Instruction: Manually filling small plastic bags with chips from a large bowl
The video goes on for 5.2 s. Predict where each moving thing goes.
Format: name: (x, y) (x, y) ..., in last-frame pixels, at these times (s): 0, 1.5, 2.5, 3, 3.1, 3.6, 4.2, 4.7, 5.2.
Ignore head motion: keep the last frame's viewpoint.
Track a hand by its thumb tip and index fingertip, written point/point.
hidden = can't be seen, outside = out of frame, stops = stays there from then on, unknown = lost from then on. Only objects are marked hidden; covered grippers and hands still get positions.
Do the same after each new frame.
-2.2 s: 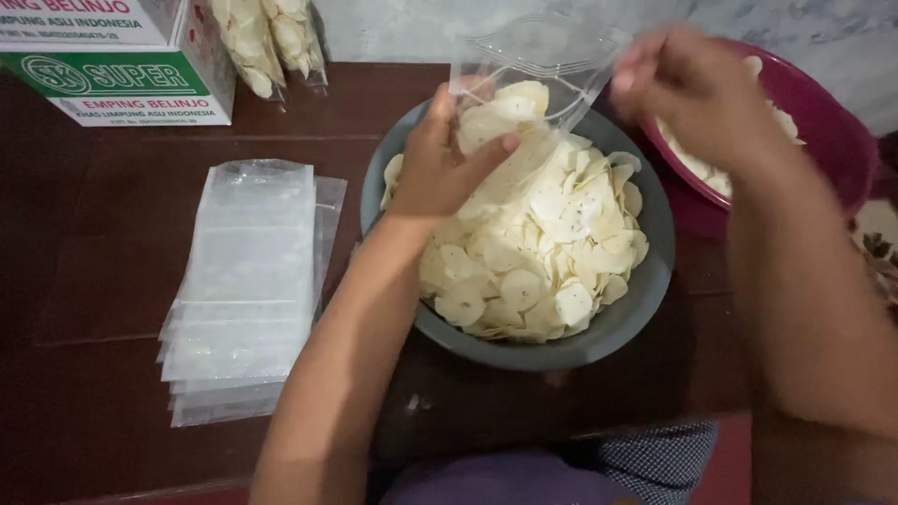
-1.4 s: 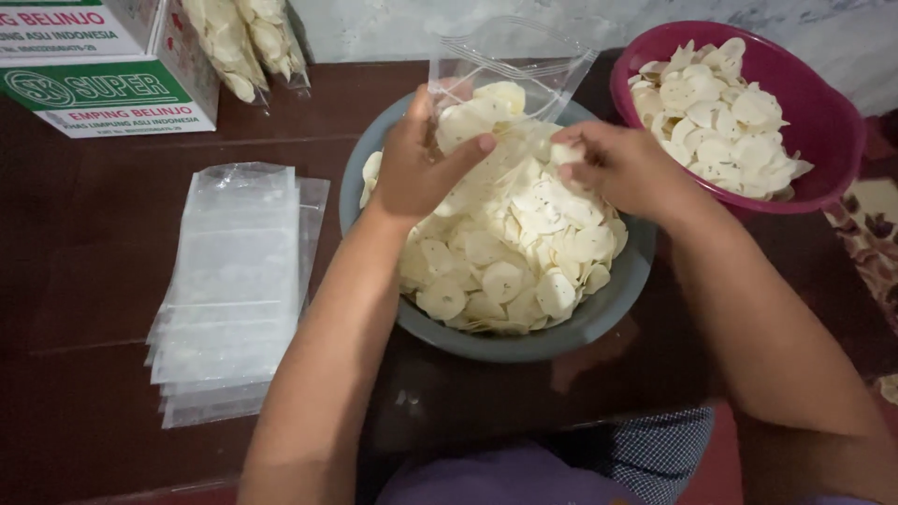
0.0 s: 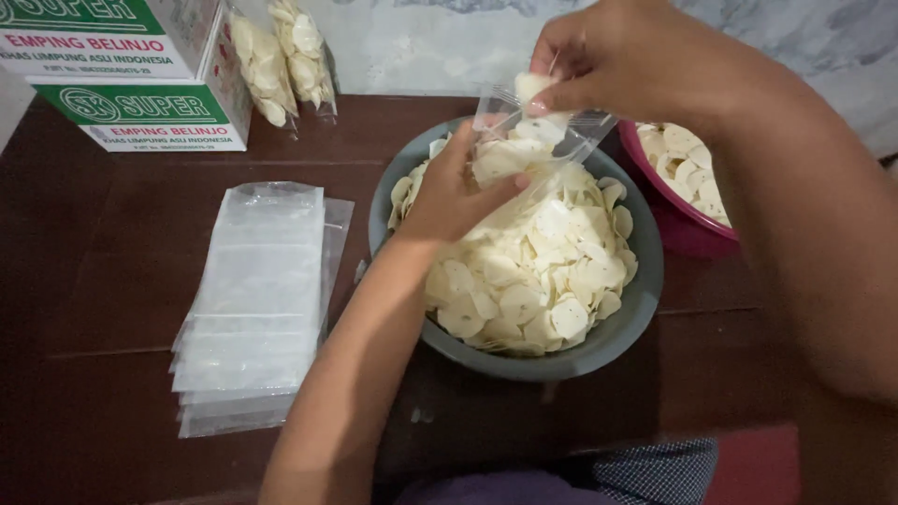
clear plastic bag filled with chips: (526, 157) (519, 163) (529, 167) (523, 169) (523, 169) (522, 173) stops
right hand: (543, 110)/(547, 92) (557, 113)/(553, 108) (572, 123)/(558, 117) (551, 88)/(594, 133) (539, 82)/(553, 118) (518, 113)/(511, 129) (523, 122)/(564, 134) (522, 111)/(563, 112) (495, 128)/(533, 123)

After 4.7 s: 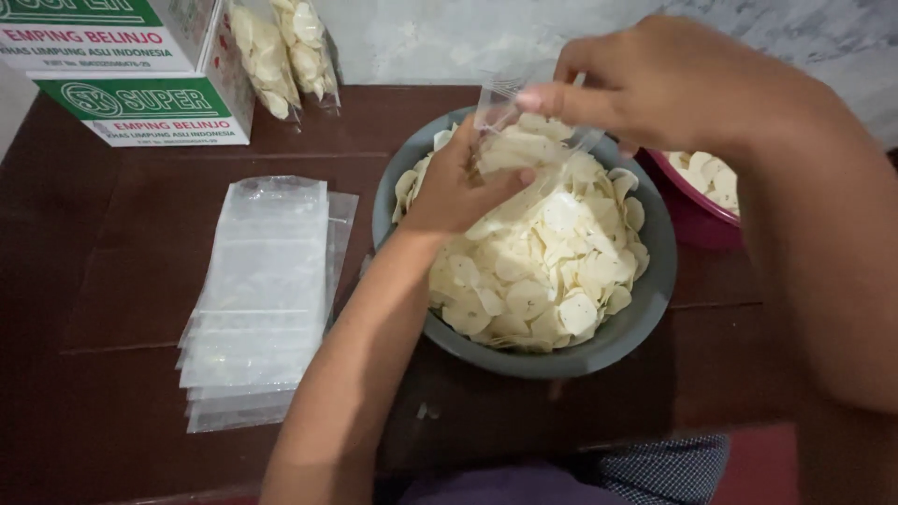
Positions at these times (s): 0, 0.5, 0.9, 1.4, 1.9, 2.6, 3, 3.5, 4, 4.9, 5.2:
clear plastic bag filled with chips: (526, 161) (524, 168) (525, 157) (529, 171) (546, 154) (549, 156) (549, 160) (549, 165) (548, 163) (547, 172) (552, 155)
left hand: (530, 179)/(516, 116) (532, 190)/(520, 121) (532, 189)/(512, 107) (556, 155)/(543, 103) (561, 118)/(552, 94) (559, 123)/(553, 113) (564, 125)/(557, 114) (570, 132)/(563, 118) (560, 127)/(549, 132) (568, 136)/(559, 139) (534, 101)/(525, 110)
right hand: (533, 101)/(575, 102) (504, 119)/(543, 114) (561, 63)/(580, 63) (563, 138)/(551, 101) (586, 110)/(572, 96) (594, 106)/(582, 116) (582, 123)/(602, 86) (574, 127)/(613, 84) (566, 128)/(613, 84) (568, 135)/(617, 58) (584, 122)/(635, 58)

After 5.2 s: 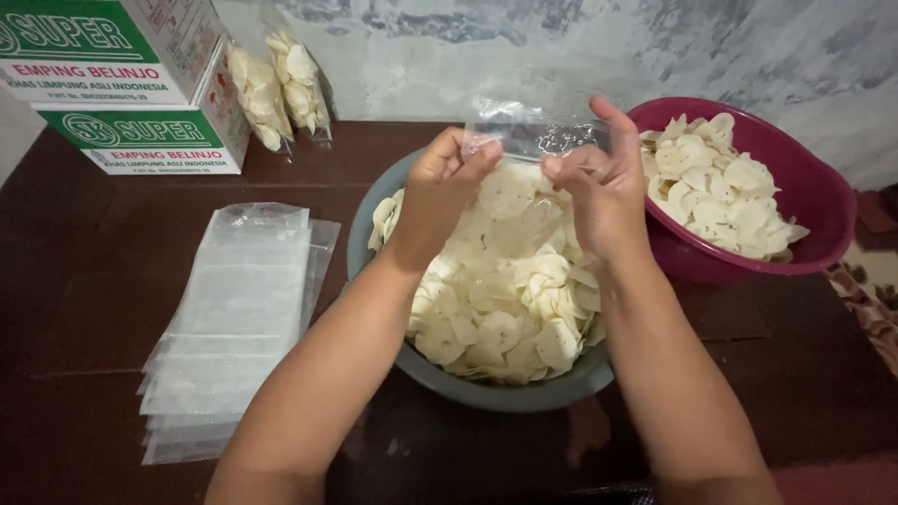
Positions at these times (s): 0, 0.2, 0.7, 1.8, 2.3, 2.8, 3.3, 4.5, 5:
clear plastic bag filled with chips: (519, 196) (518, 197) (514, 194) (518, 167) (479, 149) (502, 140) (516, 142) (364, 57) (336, 68)
left hand: (496, 146)/(489, 154) (497, 147)/(477, 167) (482, 146)/(486, 164) (483, 149)/(486, 131) (402, 101)/(435, 101) (513, 182)/(459, 107) (474, 144)/(461, 106) (379, 115)/(323, 23) (334, 146)/(304, 110)
right hand: (551, 164)/(599, 105) (547, 163)/(596, 102) (571, 146)/(606, 89) (662, 118)/(617, 80) (499, 217)/(514, 121) (519, 186)/(535, 106) (573, 127)/(561, 122) outside/(407, 0) (357, 26)/(366, 33)

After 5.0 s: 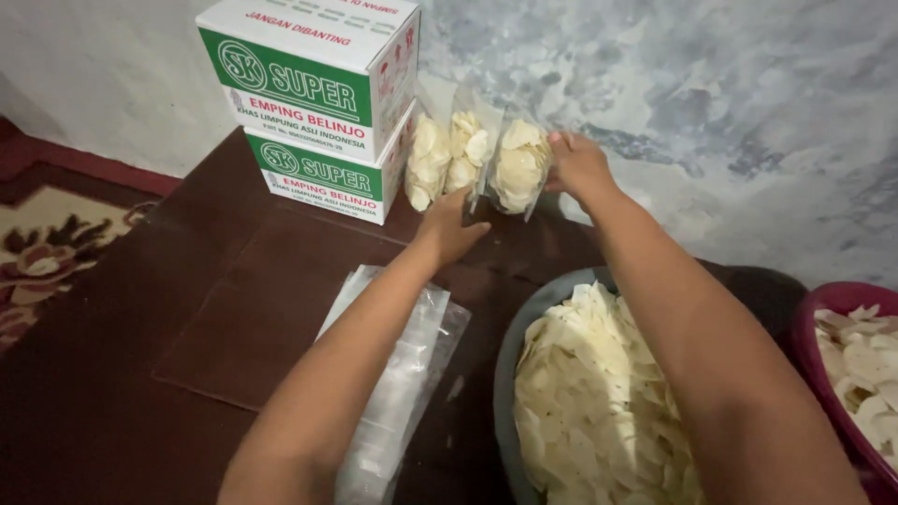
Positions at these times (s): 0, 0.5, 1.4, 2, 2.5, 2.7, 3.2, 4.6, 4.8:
clear plastic zip bag: (397, 368) (397, 368) (397, 368) (435, 376) (589, 377) (660, 303) (639, 333) (669, 352) (678, 363)
left hand: (492, 228)/(473, 188) (494, 234)/(487, 208) (404, 303)/(369, 257) (425, 305)/(405, 289) (481, 181)/(471, 172) (545, 213)/(537, 214) (690, 369)/(713, 257) (650, 391)/(731, 294) (644, 385)/(730, 287)
right hand: (555, 134)/(555, 138) (521, 164)/(562, 141) (559, 397)/(549, 347) (558, 396)/(550, 356) (609, 356)/(590, 328) (668, 312)/(654, 296) (687, 326)/(675, 328) (698, 348)/(694, 350) (719, 348)/(709, 347)

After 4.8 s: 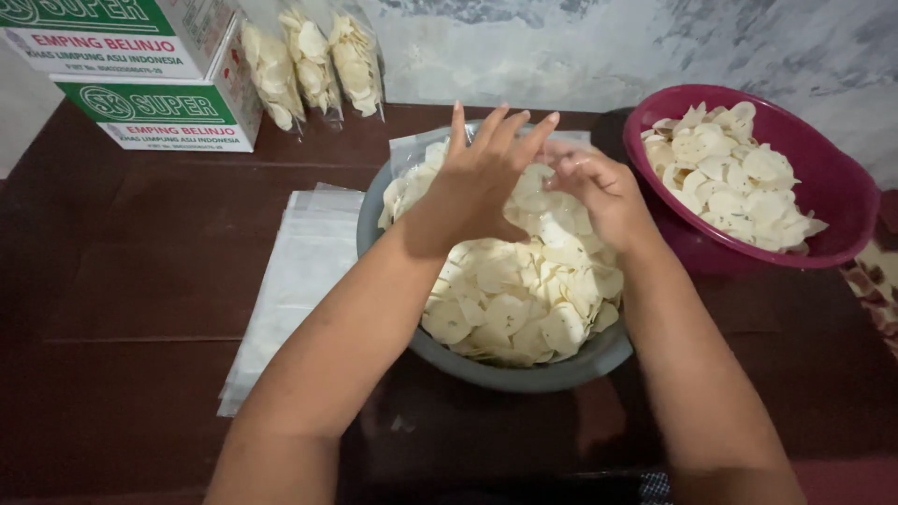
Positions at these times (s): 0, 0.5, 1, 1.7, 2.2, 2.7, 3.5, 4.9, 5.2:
clear plastic zip bag: (488, 182) (494, 151) (508, 142) (509, 155) (514, 164) (500, 147) (512, 150) stops
handful of pale chips: hidden hidden hidden (615, 120) (557, 151) hidden hidden hidden hidden
left hand: (521, 237)/(555, 112) (540, 193)/(505, 81) (519, 189)/(503, 76) (528, 205)/(527, 90) (520, 217)/(536, 113) (537, 189)/(465, 71) (536, 204)/(496, 88) (531, 197)/(485, 84) (533, 200)/(492, 90)
right hand: (553, 171)/(548, 175) (567, 182)/(566, 157) (550, 223)/(514, 191) (622, 137)/(635, 107) (595, 144)/(575, 132) (519, 226)/(530, 196) (549, 173)/(546, 139) (514, 227)/(505, 211) (520, 205)/(519, 195)

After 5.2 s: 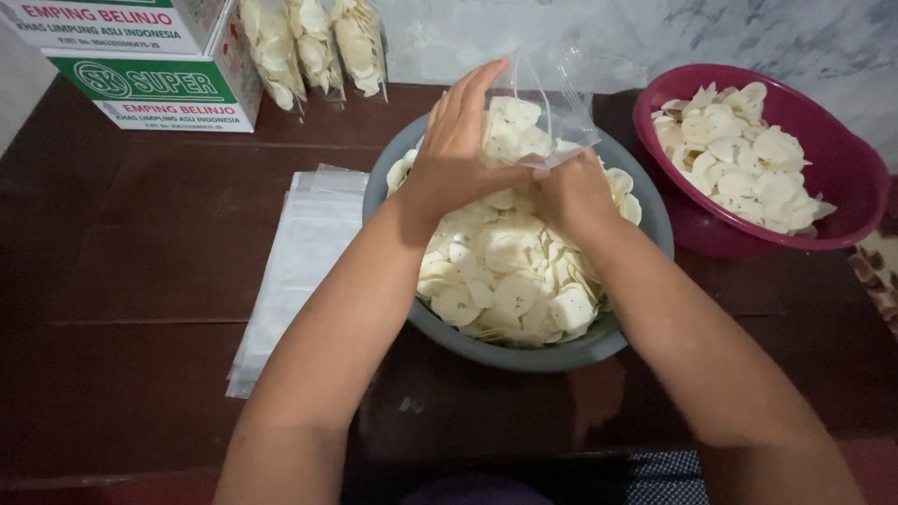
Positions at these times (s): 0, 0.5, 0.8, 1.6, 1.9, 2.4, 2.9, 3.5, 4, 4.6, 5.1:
clear plastic zip bag: (525, 123) (526, 127) (526, 124) (525, 128) (528, 127) (529, 130) (527, 133) (529, 133) (530, 136) (529, 157) (534, 162)
handful of pale chips: hidden hidden hidden hidden hidden hidden hidden hidden hidden (629, 125) (572, 154)
left hand: (546, 181)/(503, 64) (547, 178)/(505, 68) (544, 179)/(510, 69) (543, 182)/(506, 69) (544, 182)/(514, 71) (542, 185)/(516, 76) (550, 183)/(513, 76) (543, 185)/(519, 80) (541, 188)/(520, 85) (553, 215)/(529, 94) (537, 215)/(537, 98)
right hand: (529, 187)/(527, 176) (516, 214)/(521, 203) (518, 193)/(502, 176) (537, 205)/(532, 195) (533, 193)/(536, 189) (527, 206)/(518, 189) (539, 217)/(529, 210) (516, 211)/(516, 206) (547, 194)/(541, 177) (640, 121)/(662, 95) (614, 126)/(609, 106)

